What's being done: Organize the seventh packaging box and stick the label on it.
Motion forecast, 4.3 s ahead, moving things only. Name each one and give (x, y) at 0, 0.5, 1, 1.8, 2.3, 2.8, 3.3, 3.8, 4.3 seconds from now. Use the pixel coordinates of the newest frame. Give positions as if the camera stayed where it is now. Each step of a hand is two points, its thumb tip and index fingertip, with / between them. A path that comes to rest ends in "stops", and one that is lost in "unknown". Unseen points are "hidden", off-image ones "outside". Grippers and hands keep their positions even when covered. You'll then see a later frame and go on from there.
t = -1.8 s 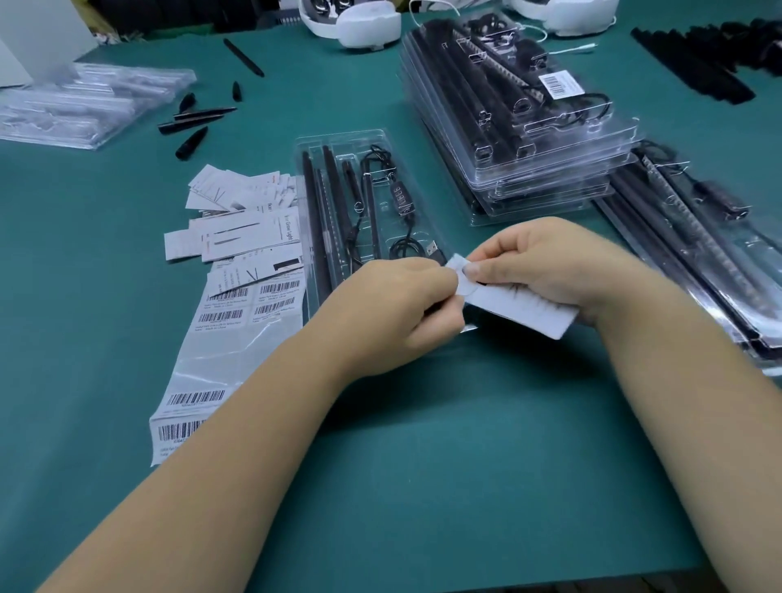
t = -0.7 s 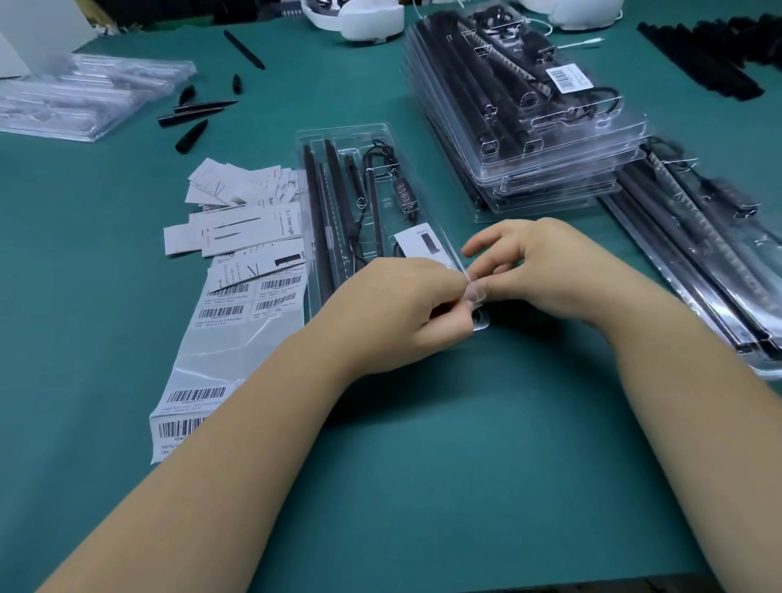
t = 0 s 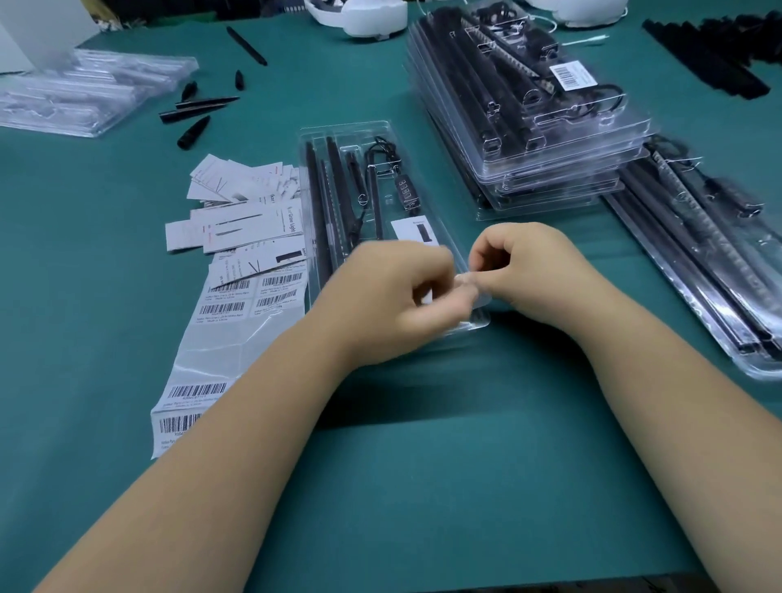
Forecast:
clear blister package with black rods and cable: (379, 224) (377, 227) (378, 228) (376, 227) (375, 229) (372, 228) (374, 210) (346, 207) (345, 217)
white printed instruction card: (424, 248) (426, 261) (414, 254) (420, 255) (419, 255) (420, 239) (426, 220) (406, 224) (408, 238)
left hand: (472, 278)/(433, 300) (407, 252)/(413, 234) (403, 258)/(411, 240) (424, 263)/(419, 242) (434, 299)/(425, 225) (360, 193)/(355, 199) (314, 198)/(306, 215) (338, 199)/(346, 207) (343, 212)/(346, 216)
right hand: (446, 284)/(472, 276) (446, 291)/(472, 296) (430, 279)/(481, 292) (455, 267)/(461, 312) (451, 259)/(479, 300) (470, 244)/(458, 259) (476, 225)/(459, 215) (459, 232)/(442, 217) (459, 247)/(444, 255)

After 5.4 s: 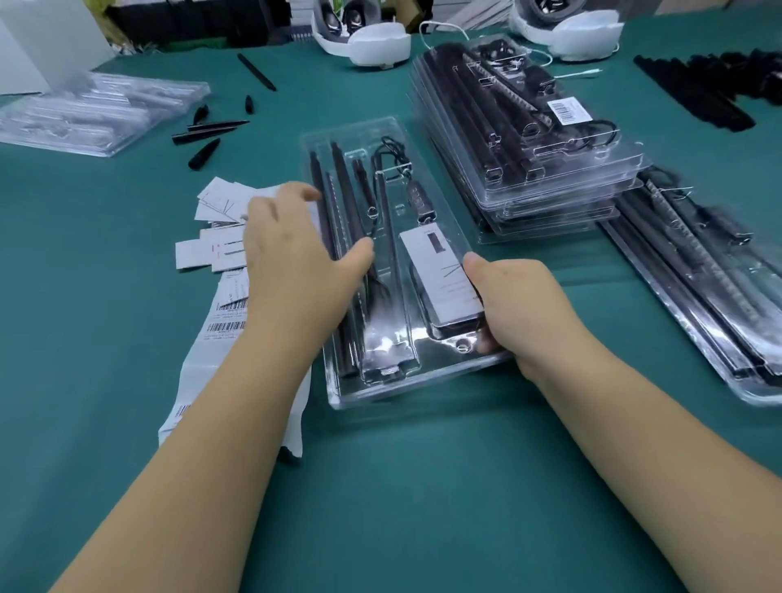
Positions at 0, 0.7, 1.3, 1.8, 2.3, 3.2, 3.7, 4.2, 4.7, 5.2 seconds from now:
clear blister package with black rods and cable: (395, 257) (401, 251) (401, 254) (405, 253) (403, 252) (392, 285) (392, 323) (405, 331) (393, 327) (396, 332)
white printed instruction card: (440, 273) (448, 262) (446, 265) (453, 263) (448, 264) (435, 291) (456, 388) (487, 413) (470, 408) (471, 409)
left hand: (368, 228)/(318, 190) (449, 345)/(447, 326) (431, 351)/(436, 337) (431, 329)/(445, 341) (437, 342)/(440, 335) (326, 224)/(302, 238) (363, 248)/(368, 260) (382, 261)/(376, 274) (365, 244)/(367, 269) (358, 249)/(353, 267)
right hand: (467, 257)/(473, 292) (471, 275)/(463, 283) (469, 273)/(451, 287) (475, 272)/(458, 288) (474, 268)/(467, 293) (435, 293)/(438, 319) (441, 258)/(435, 281) (432, 284)/(433, 290) (436, 255)/(425, 282) (412, 291)/(418, 290)

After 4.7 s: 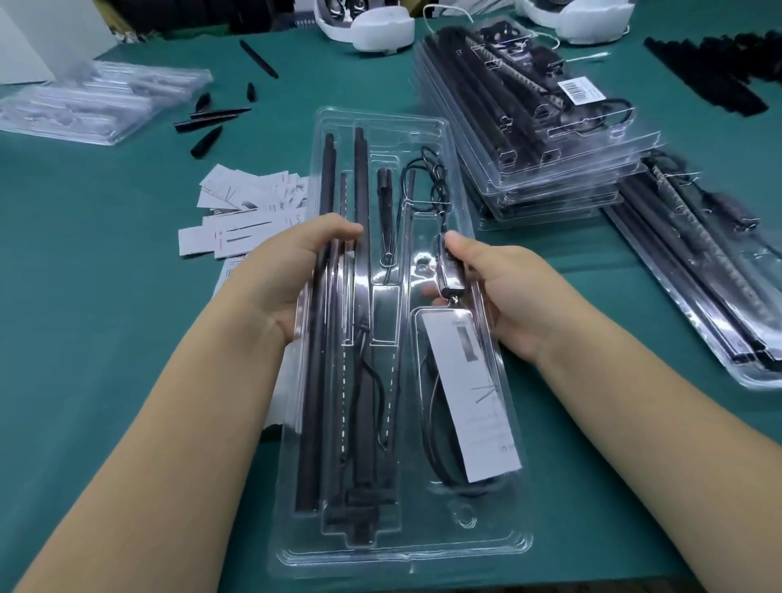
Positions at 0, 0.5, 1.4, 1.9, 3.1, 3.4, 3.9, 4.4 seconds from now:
clear blister package with black rods and cable: (393, 312) (396, 316) (456, 330) (475, 308) (420, 336) (436, 343) stops
white printed instruction card: (469, 391) (470, 393) (524, 301) (518, 320) (370, 402) (386, 405) (385, 435) (385, 435)
barcode sticker backing sheet: (286, 379) (286, 379) (286, 379) (286, 379) (286, 379) (286, 379) (256, 349) (262, 345)
left hand: (365, 229)/(366, 252) (358, 233)/(354, 251) (359, 229)/(321, 269) (410, 227)/(394, 252) (349, 240)/(334, 274) (314, 240)/(308, 268) (318, 340)/(307, 294) (330, 328)/(320, 288)
right hand: (436, 240)/(426, 267) (413, 277)/(419, 275) (480, 194)/(464, 229) (495, 167)/(453, 215) (428, 286)/(457, 229) (440, 284)/(464, 228) (445, 284)/(447, 249) (449, 281)/(449, 246)

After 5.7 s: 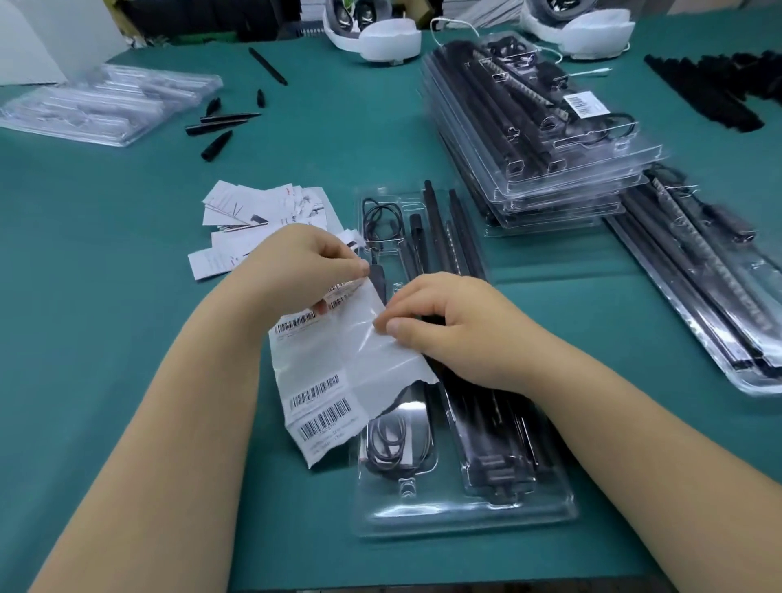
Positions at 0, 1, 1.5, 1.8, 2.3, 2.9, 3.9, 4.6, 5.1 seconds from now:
small white barcode label: hidden hidden hidden hidden hidden hidden (356, 293) (358, 295) (355, 276)
left hand: (368, 260)/(359, 277) (367, 289)/(364, 297) (385, 290)/(363, 293) (388, 286)/(339, 299) (357, 264)/(346, 294) (360, 285)/(360, 300) (368, 311)/(357, 295) (364, 305)/(367, 298) (371, 297)/(367, 293)
right hand: (384, 322)/(368, 327) (388, 332)/(365, 331) (385, 336)/(364, 332) (385, 333)/(363, 324) (384, 333)/(365, 329) (386, 332)/(361, 325) (355, 305)/(396, 300) (365, 291)/(372, 310) (360, 285)/(352, 257)

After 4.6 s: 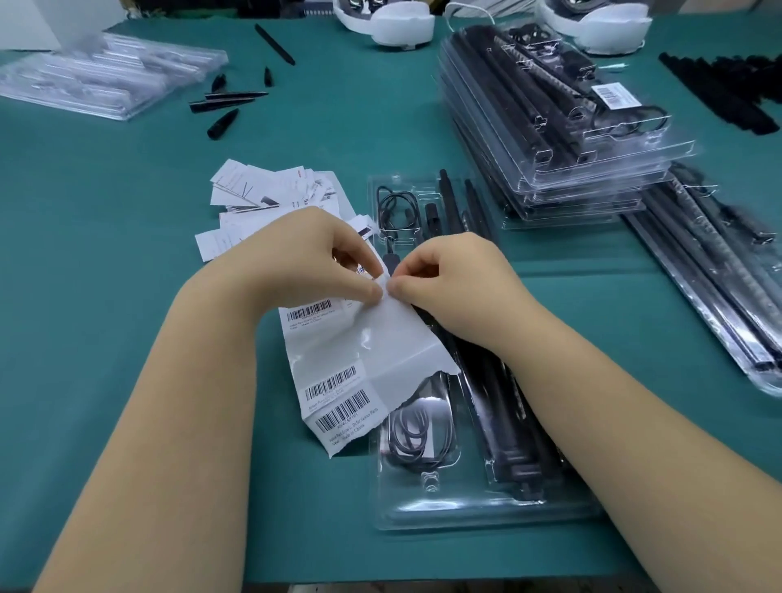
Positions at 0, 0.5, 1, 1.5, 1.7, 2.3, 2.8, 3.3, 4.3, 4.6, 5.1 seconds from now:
clear blister package with black rods and cable: (462, 340) (462, 340) (462, 340) (462, 340) (462, 340) (462, 340) (462, 340) (462, 340) (455, 336) (458, 350) (503, 409)
white printed instruction card: (413, 427) (413, 427) (413, 427) (413, 427) (413, 427) (413, 427) (413, 427) (413, 427) (410, 388) (411, 405) (468, 506)
barcode sticker backing sheet: (354, 333) (353, 330) (357, 329) (346, 317) (339, 325) (359, 332) (359, 332) (335, 355) (315, 347) stops
small white barcode label: (378, 281) (375, 262) (362, 258) (350, 255) (346, 250) (430, 212) (440, 210) (450, 205) (442, 207) (421, 239) (469, 213)
left hand: (382, 292)/(387, 284) (390, 284)/(387, 280) (378, 274)/(384, 277) (344, 240)/(346, 256) (337, 228)/(341, 242) (423, 207)/(428, 211) (445, 253)/(438, 230) (427, 326)/(384, 295) (370, 216)/(381, 229) (389, 228)/(370, 210) (428, 282)/(391, 237)
right hand: (384, 277)/(392, 298) (379, 271)/(373, 242) (384, 272)/(371, 254) (390, 275)/(362, 263) (388, 276)/(363, 265) (433, 181)/(413, 238) (436, 204)/(435, 209) (447, 195)/(456, 201) (436, 209)/(451, 211) (417, 247)/(425, 245) (468, 211)/(474, 215)

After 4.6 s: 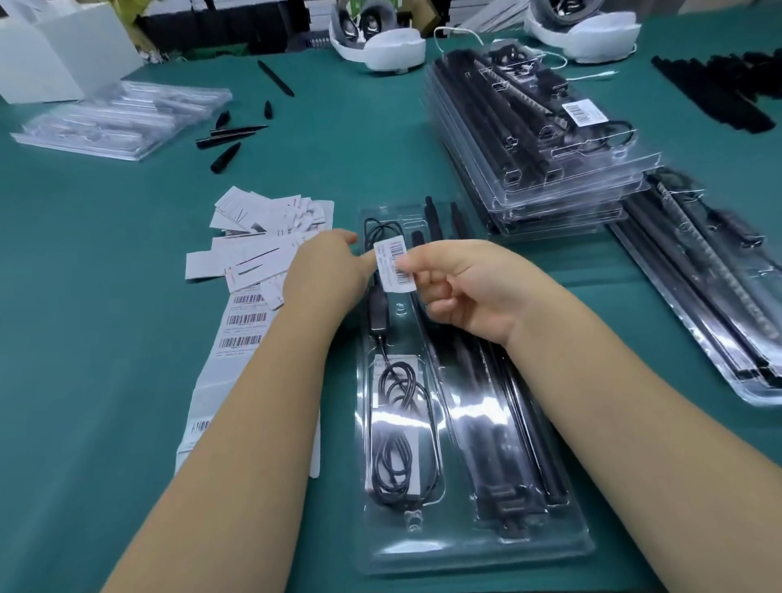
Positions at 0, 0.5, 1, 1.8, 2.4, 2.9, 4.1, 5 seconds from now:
clear blister package with black rods and cable: (446, 367) (487, 424) (490, 429) (490, 428) (488, 429) stops
white printed instruction card: (396, 423) (445, 524) (443, 530) (445, 529) (444, 531) (443, 531) (440, 525) (436, 530)
small white barcode label: (395, 264) (438, 237) (395, 266) (396, 280) (397, 282) (395, 289) hidden (395, 287)
left hand: (374, 252)/(358, 234) (410, 302)/(376, 260) (404, 318)/(380, 269) (390, 301)/(380, 267) (396, 307)/(379, 267) (388, 329)/(381, 271) stops
right hand: (393, 271)/(398, 270) (438, 235)/(442, 239) (393, 254)/(398, 267) (392, 268)/(406, 288) (389, 287)/(398, 268) (388, 281)/(378, 276) (360, 355)/(379, 270) (385, 298)/(393, 251)

